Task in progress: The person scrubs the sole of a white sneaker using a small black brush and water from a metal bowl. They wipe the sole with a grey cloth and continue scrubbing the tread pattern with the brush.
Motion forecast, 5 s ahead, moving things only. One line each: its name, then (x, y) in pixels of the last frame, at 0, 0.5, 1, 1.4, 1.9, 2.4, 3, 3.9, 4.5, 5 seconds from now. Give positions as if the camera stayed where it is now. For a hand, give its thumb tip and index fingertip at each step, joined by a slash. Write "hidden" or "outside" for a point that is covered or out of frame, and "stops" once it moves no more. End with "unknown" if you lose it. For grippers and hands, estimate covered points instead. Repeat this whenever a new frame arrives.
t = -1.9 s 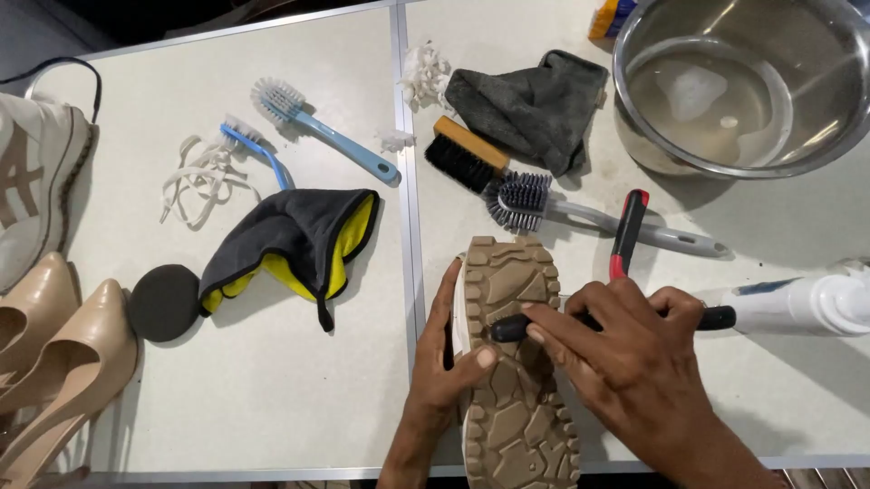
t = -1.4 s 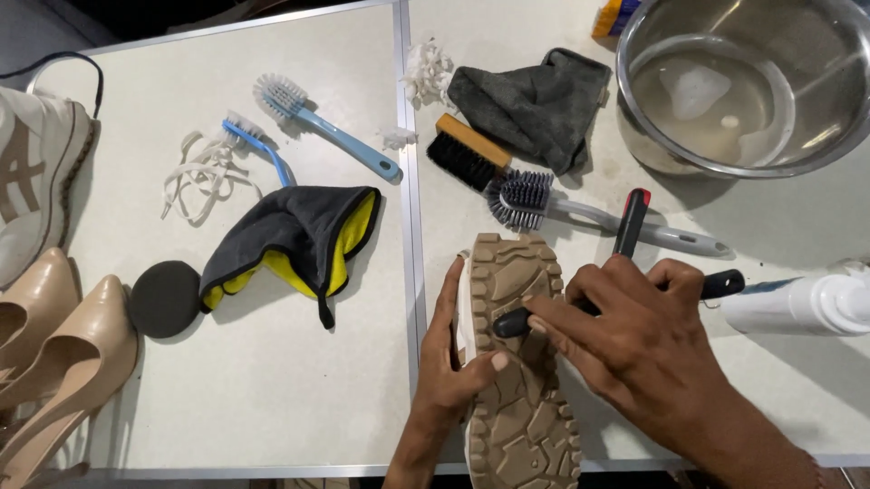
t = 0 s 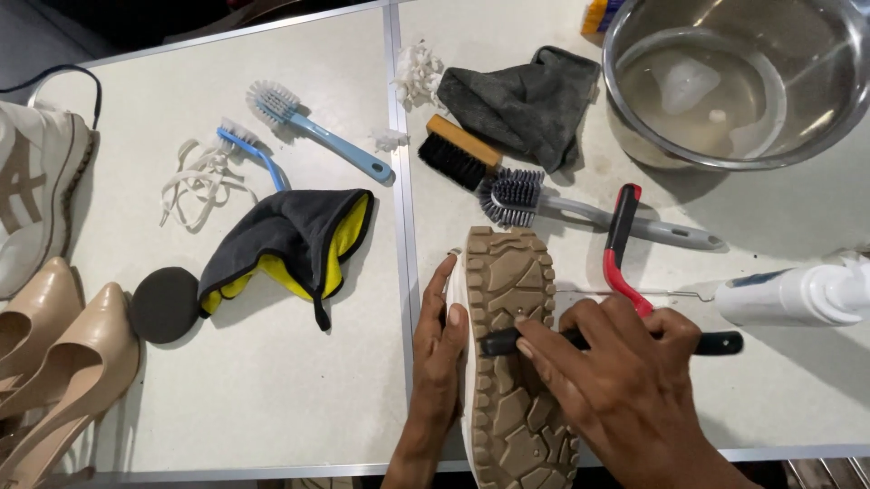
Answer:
white sneaker with tan sole: (508, 369) (511, 360) (509, 358) (526, 351) (543, 354) (546, 357) (514, 381) (491, 386) (494, 384) (505, 386)
small black brush: (609, 341) (859, 273) (835, 89) (782, 111) (803, 104) (829, 90) (832, 95) (843, 104) (697, 271) (631, 308)
left hand: (457, 308)/(450, 259) (448, 288)/(451, 256) (475, 313)/(437, 259) (520, 350)/(437, 262) (493, 309)/(435, 264) (481, 271)/(487, 271) (427, 282)/(494, 278) (407, 292)/(472, 278) (428, 306)/(459, 292) (457, 306)/(499, 297)
right hand: (538, 347)/(524, 329) (749, 258)/(744, 217) (764, 88)/(787, 122) (717, 118)/(719, 126) (735, 108)/(728, 119) (761, 108)/(757, 112) (766, 107)/(756, 125) (783, 116)/(783, 116) (637, 242)/(646, 249) (539, 322)/(554, 313)

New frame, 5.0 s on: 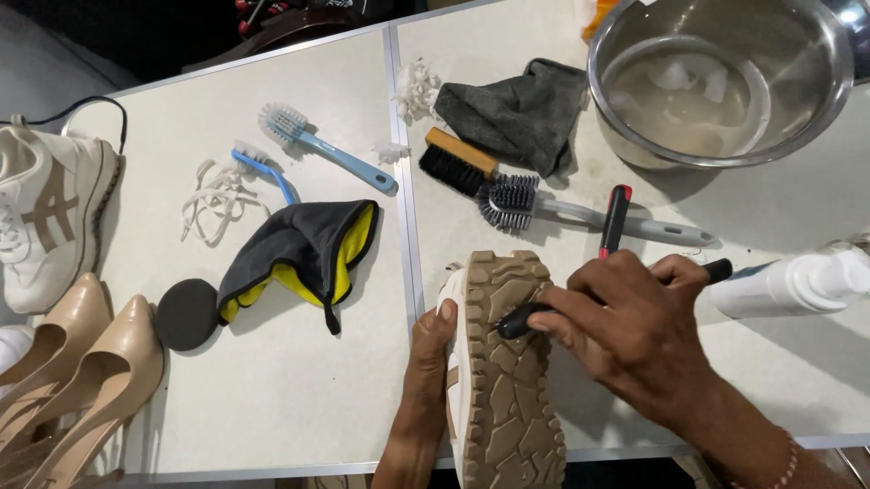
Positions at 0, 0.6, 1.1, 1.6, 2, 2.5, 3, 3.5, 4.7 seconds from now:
small black brush: (614, 296) (616, 285) (599, 305) (585, 310) (596, 306) (605, 306) (607, 246) (578, 276) (592, 365)
left hand: (455, 300)/(497, 293) (446, 306)/(481, 291) (449, 302)/(482, 290) (444, 303)/(475, 286) (447, 304)/(482, 286) (452, 302)/(487, 282) (457, 302)/(472, 289) (457, 301)/(477, 287) (457, 299)/(492, 280)
right hand: (530, 313)/(544, 304) (539, 300)/(545, 292) (516, 309)/(533, 304) (517, 308)/(519, 306) (524, 305)/(533, 300) (542, 298)/(543, 303) (529, 278)/(540, 272) (494, 321)/(528, 309) (525, 338)/(531, 325)

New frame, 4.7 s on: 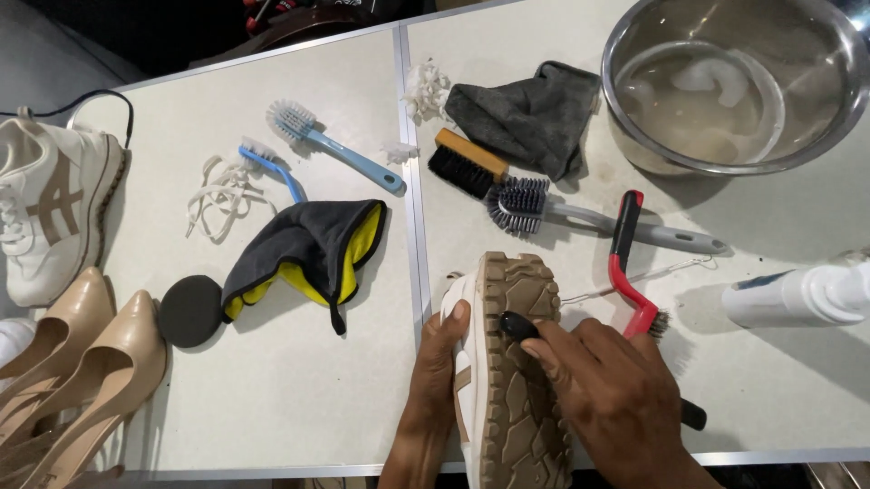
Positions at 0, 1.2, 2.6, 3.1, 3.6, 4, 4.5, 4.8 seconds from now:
small black brush: (602, 371) (654, 306) (644, 277) (626, 297) (605, 303) (606, 306) (594, 326) (613, 399)
left hand: (466, 302)/(500, 283) (464, 307)/(475, 297) (458, 307)/(475, 294) (461, 303)/(474, 296) (457, 308)/(477, 297) (457, 305)/(475, 295) (464, 303)/(488, 284) (459, 303)/(477, 290)
right hand: (535, 343)/(540, 330) (596, 320)/(578, 303) (595, 293)/(570, 288) (563, 320)/(545, 302) (544, 322)/(523, 313) (547, 326)/(526, 313) (534, 336)/(517, 316) (559, 383)/(554, 338)

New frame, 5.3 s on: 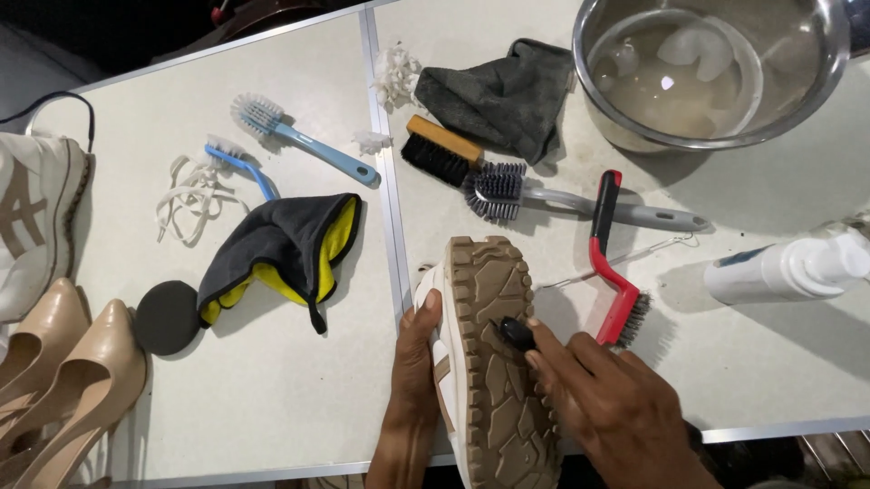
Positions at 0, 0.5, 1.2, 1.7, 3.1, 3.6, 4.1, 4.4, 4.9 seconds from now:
white sneaker with tan sole: (489, 367) (493, 367) (489, 366) (494, 369) (461, 365) (463, 363) (479, 364) stops
small black brush: (598, 384) (615, 388) (610, 382) (620, 389) (578, 317) (578, 317) (578, 317) (578, 317) hidden
grey cloth: (499, 101) (499, 101) (499, 101) (499, 101) (494, 93) (491, 112) (480, 261) (486, 253) (503, 252)
left hand: (438, 296)/(468, 275) (444, 292)/(471, 273) (438, 293)/(464, 275) (444, 294)/(465, 273) (390, 301)/(429, 282) (396, 298)/(433, 281) (413, 288)/(450, 267) (414, 289)/(447, 275) (417, 290)/(451, 276)
right hand: (537, 367)/(529, 322) (554, 375)/(543, 331) (544, 380)/(534, 339) (557, 378)/(546, 341) (496, 136)/(495, 85) (523, 145)/(516, 109) (458, 334)/(451, 289) (466, 319)/(463, 275) (490, 309)/(477, 284)

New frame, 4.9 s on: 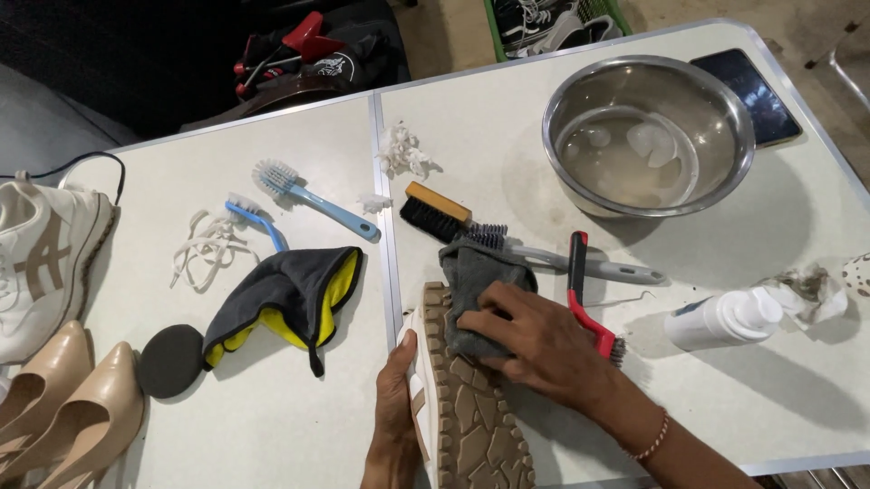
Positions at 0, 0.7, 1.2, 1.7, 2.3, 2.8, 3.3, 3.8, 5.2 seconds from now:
grey cloth: (484, 293) (495, 286) (506, 289) (510, 292) (516, 300) (517, 300) (523, 300) (502, 309) (501, 325)
left hand: (412, 331)/(442, 320) (422, 327)/(449, 317) (441, 319)/(444, 341) (479, 365)/(410, 296) (463, 372)/(424, 305) (456, 376)/(418, 306) (458, 374)/(419, 307) (451, 378)/(415, 310) (450, 377)/(419, 308)
right hand: (475, 345)/(464, 323) (511, 336)/(481, 313) (515, 332)/(500, 305) (501, 345)/(482, 310) (493, 321)/(482, 328) (520, 325)/(492, 300) (498, 321)/(489, 329) (462, 370)/(460, 352) (476, 387)/(458, 363)

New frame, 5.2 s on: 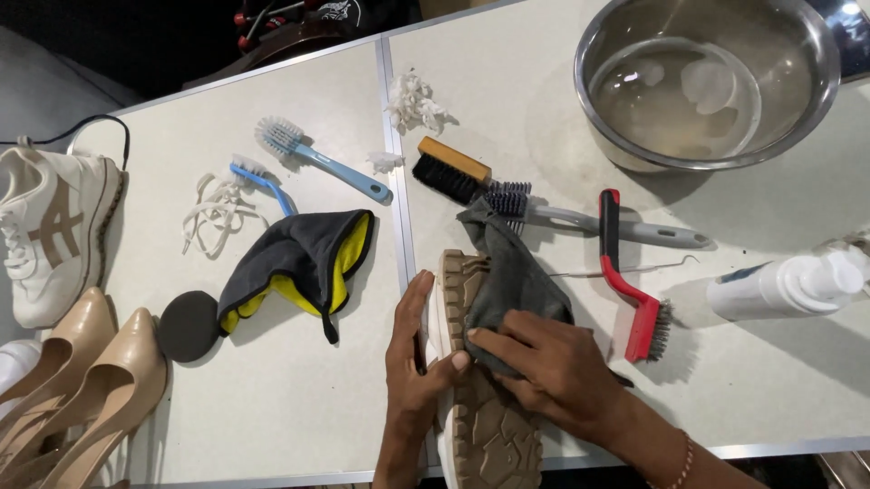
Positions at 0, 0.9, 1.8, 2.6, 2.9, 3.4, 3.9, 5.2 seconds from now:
white sneaker with tan sole: (481, 376) (475, 381) (446, 381) (450, 377) (447, 379) (448, 381) (449, 368) (444, 320)
small black brush: hidden hidden (562, 350) (562, 350) (562, 350) (559, 346) (609, 354) (659, 171)
grey cloth: (521, 296) (539, 300) (527, 280) (511, 284) (544, 259) (557, 256) stops
left hand: (464, 352)/(431, 277) (463, 359)/(417, 274) (414, 369)/(400, 276) (422, 365)/(399, 276) (414, 368)/(400, 277) (416, 370)/(399, 279) (418, 359)/(408, 268) (444, 338)/(419, 255)
right hand: (493, 362)/(473, 336) (519, 374)/(502, 348) (548, 289)/(540, 260) (506, 337)/(495, 309) (572, 222)/(581, 179) (563, 365)/(566, 330) (621, 367)/(614, 349) (640, 164)/(645, 169)

